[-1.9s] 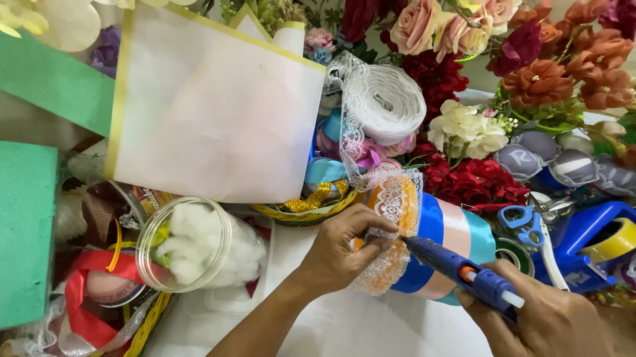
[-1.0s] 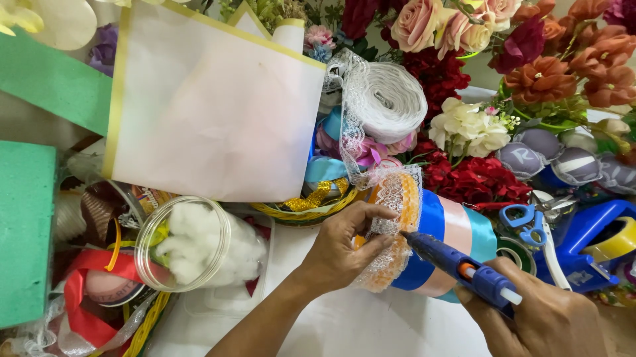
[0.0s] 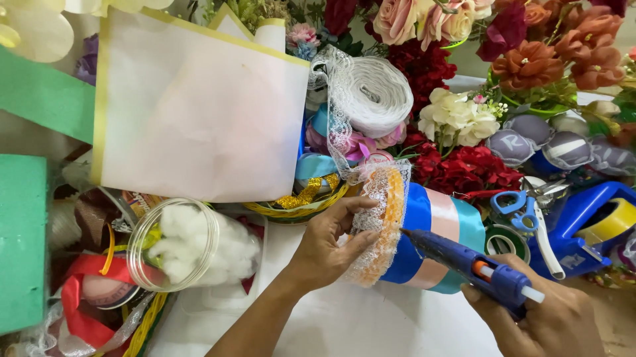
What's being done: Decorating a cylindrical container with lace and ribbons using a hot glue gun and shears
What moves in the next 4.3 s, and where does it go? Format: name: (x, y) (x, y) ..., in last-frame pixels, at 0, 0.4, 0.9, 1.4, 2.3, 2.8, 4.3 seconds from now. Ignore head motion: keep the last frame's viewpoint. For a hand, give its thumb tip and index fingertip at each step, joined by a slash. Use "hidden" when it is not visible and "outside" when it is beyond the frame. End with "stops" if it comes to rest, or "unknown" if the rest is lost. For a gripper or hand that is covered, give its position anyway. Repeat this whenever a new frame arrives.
blue hot glue gun: (481, 268) (494, 264) (482, 256) (527, 231) (532, 256) (504, 239) (492, 280)
ribbon-wrapped cylindrical container: (417, 236) (420, 243) (419, 245) (415, 237) (421, 256) (414, 251) (419, 251)
left hand: (375, 234)/(376, 206) (359, 244)/(350, 199) (332, 225)/(358, 207) (392, 180)/(382, 167) (394, 235)/(394, 215) (387, 248)/(370, 241) (372, 251)/(368, 253)
right hand: (472, 289)/(477, 274) (485, 286)/(487, 309) (473, 275)/(472, 293) (507, 248)/(486, 238) (515, 278)/(493, 257) (488, 260)/(471, 246) (490, 304)/(470, 296)

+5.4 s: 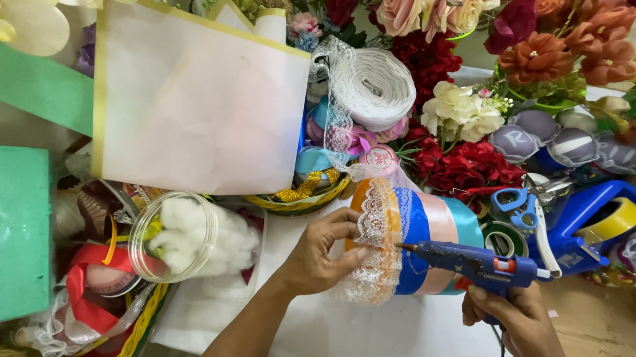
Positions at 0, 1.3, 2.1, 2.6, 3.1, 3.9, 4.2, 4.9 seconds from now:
blue hot glue gun: (480, 266) (483, 263) (493, 263) (486, 270) (484, 267) (476, 269) (508, 266) (516, 273)
left hand: (368, 250)/(380, 240) (374, 236)/(358, 231) (384, 241)/(378, 238) (383, 243)/(374, 238) (381, 240)/(373, 236) (381, 241)/(371, 236) (384, 238)/(380, 236) (383, 243)/(392, 231)
right hand: (472, 287)/(470, 305) (474, 286)/(470, 295) (484, 282)/(472, 274) (477, 289)/(483, 314) (479, 290)/(488, 307) (471, 290)/(473, 284) (498, 284)/(500, 288) (501, 291)/(501, 280)

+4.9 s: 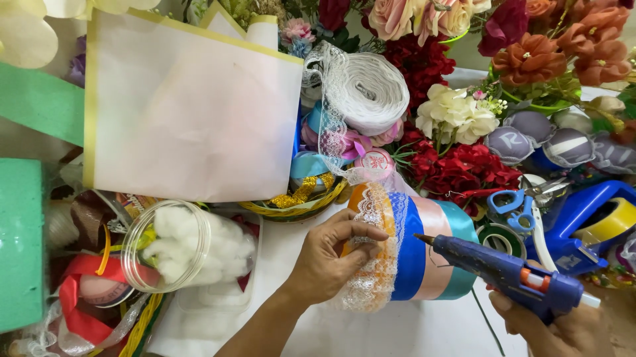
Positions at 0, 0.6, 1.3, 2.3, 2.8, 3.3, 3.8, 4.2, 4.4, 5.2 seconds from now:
blue hot glue gun: (512, 276) (481, 276) (485, 264) (472, 246) (480, 249) (471, 244) (465, 246) (473, 249) (481, 252) (457, 274)
left hand: (377, 248)/(385, 236) (377, 250)/(388, 237) (379, 242)/(379, 227) (378, 238)/(377, 221) (379, 237)/(378, 219) (379, 239)/(378, 219) (375, 239)/(377, 213) (377, 239)/(377, 205) (378, 240)/(378, 199) (378, 241)/(382, 199)
right hand: (497, 295)/(496, 283) (471, 298)/(463, 290) (475, 285)/(462, 279) (468, 267)/(463, 280) (479, 271)/(464, 272) (467, 265)/(462, 278) (464, 269)/(459, 278) (469, 270)/(474, 297) (473, 276)/(486, 308) (456, 303)/(472, 302)

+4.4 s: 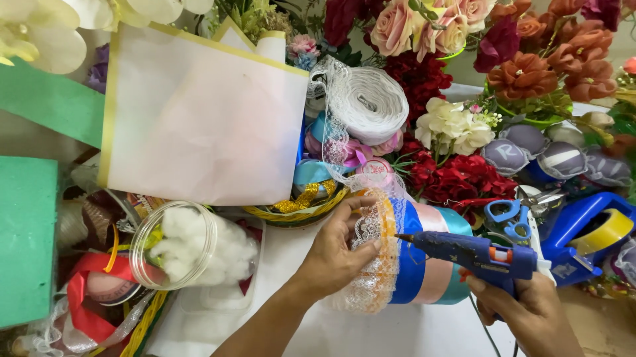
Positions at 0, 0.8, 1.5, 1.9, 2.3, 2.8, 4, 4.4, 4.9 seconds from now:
blue hot glue gun: (479, 257) (456, 277) (457, 279) (483, 280) (472, 263) (484, 260) (507, 237) (559, 254) outside
left hand: (380, 242)/(380, 203) (379, 243)/(383, 203) (379, 237)/(385, 201) (378, 238)/(385, 199) (380, 239)/(386, 200) (381, 200)/(387, 184) (368, 221)/(384, 181) (379, 195)/(375, 191) (364, 191)/(378, 179)
right hand: (471, 280)/(485, 311) (455, 306)/(470, 304) (456, 306)/(466, 302) (478, 306)/(482, 293) (471, 285)/(482, 312) (486, 278)/(463, 284) (496, 256)/(472, 256) (548, 272)/(524, 265) outside

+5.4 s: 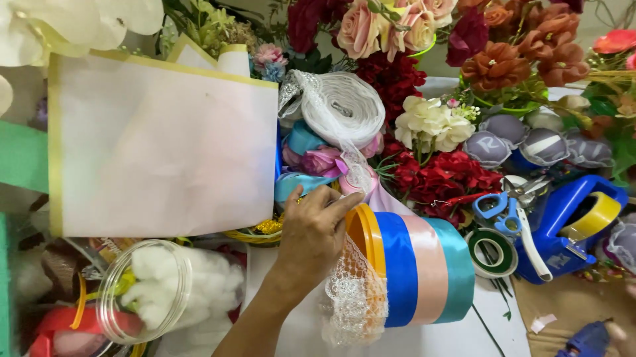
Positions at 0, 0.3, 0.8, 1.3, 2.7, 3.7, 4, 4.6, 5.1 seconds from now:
ribbon-wrapped cylindrical container: (403, 270) (403, 270) (403, 270) (403, 270) (403, 270) (403, 270) (393, 276) (395, 285) (392, 281)
left hand: (348, 212)/(363, 198) (347, 220)/(372, 197) (342, 215)/(359, 198) (363, 224)/(355, 191) (340, 209)/(347, 173) (355, 212)/(332, 157) (348, 210)/(329, 156) (342, 206)/(328, 156) (356, 214)/(344, 160)
right hand: (587, 289)/(591, 244) (354, 111)/(367, 100) (309, 3)/(296, 18) (384, 60)/(407, 76) (370, 58)/(376, 69) (404, 211)/(388, 192) (403, 277)/(382, 238) (406, 270)/(388, 228) (380, 285)/(375, 229)

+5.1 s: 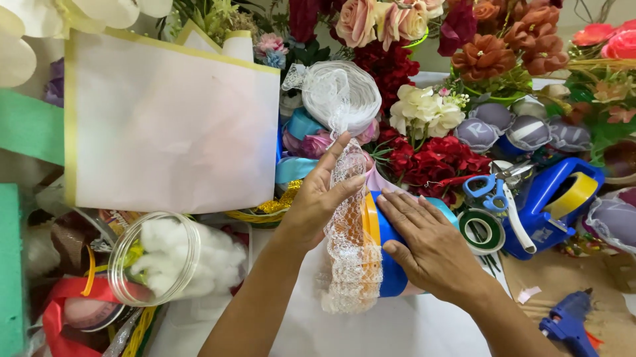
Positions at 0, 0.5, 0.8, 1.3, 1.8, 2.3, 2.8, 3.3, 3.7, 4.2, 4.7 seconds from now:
left hand: (362, 178)/(349, 134) (361, 179)/(339, 121) (361, 169)/(339, 116) (367, 181)/(370, 140) (368, 181)/(356, 151) (403, 243)/(391, 227) (410, 263)/(400, 228) (411, 277)/(406, 232) (410, 277)/(408, 225) (382, 215)/(363, 171) (388, 213)/(381, 167)
right hand: (384, 246)/(378, 199) (390, 243)/(380, 194) (408, 245)/(386, 196) (481, 217)/(406, 195) (442, 231)/(402, 229) (437, 226)/(401, 225) (451, 219)/(407, 229) (454, 215)/(408, 221) (463, 210)/(413, 215) (463, 206)/(416, 210) (485, 207)/(429, 208)

